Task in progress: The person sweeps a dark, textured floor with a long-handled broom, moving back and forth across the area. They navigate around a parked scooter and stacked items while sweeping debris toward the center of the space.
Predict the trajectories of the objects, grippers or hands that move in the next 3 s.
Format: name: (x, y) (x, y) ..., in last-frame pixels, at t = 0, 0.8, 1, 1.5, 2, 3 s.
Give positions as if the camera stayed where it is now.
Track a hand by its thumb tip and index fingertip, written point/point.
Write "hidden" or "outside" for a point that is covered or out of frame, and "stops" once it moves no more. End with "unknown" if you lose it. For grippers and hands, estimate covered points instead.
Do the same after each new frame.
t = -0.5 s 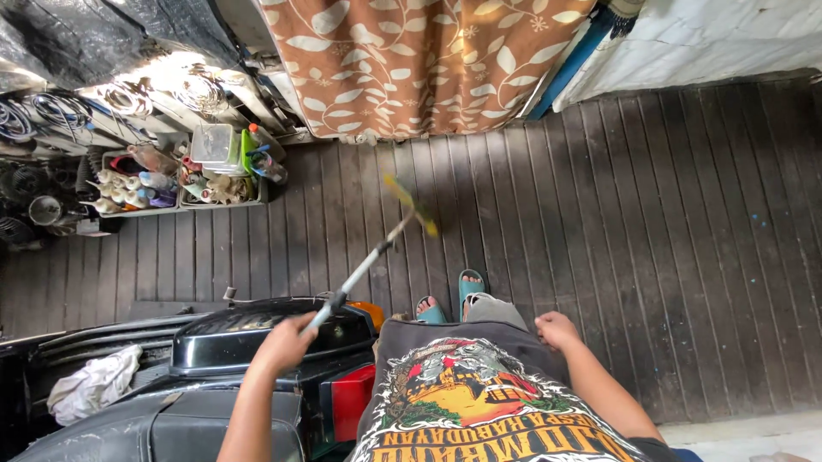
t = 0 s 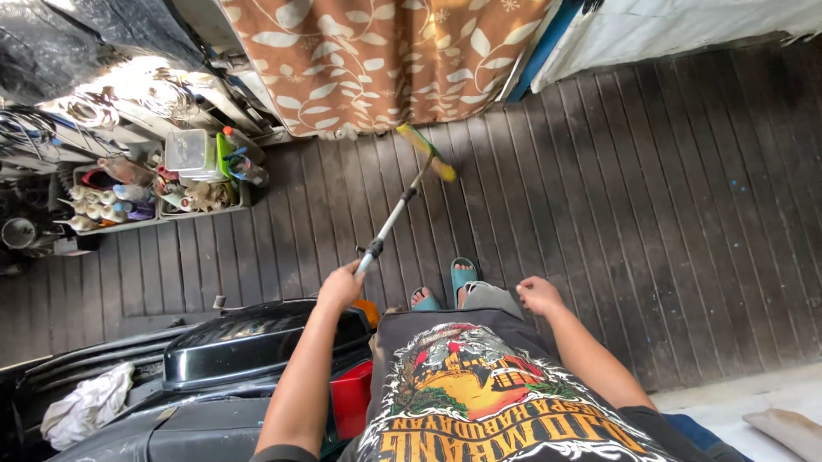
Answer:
long-handled broom with green and yellow head: (401, 208) (425, 199) (429, 224) (462, 206) (486, 253) (463, 193)
left hand: (360, 277)/(360, 265) (394, 265)/(390, 256) (399, 294)/(396, 282) (437, 277)/(425, 260) (404, 265)/(400, 262) (386, 229)/(383, 231)
right hand: (519, 288)/(522, 287) (494, 287)/(495, 284) (457, 280)/(458, 277) (454, 247)/(457, 236) (555, 322)/(545, 300) (554, 223)/(537, 208)

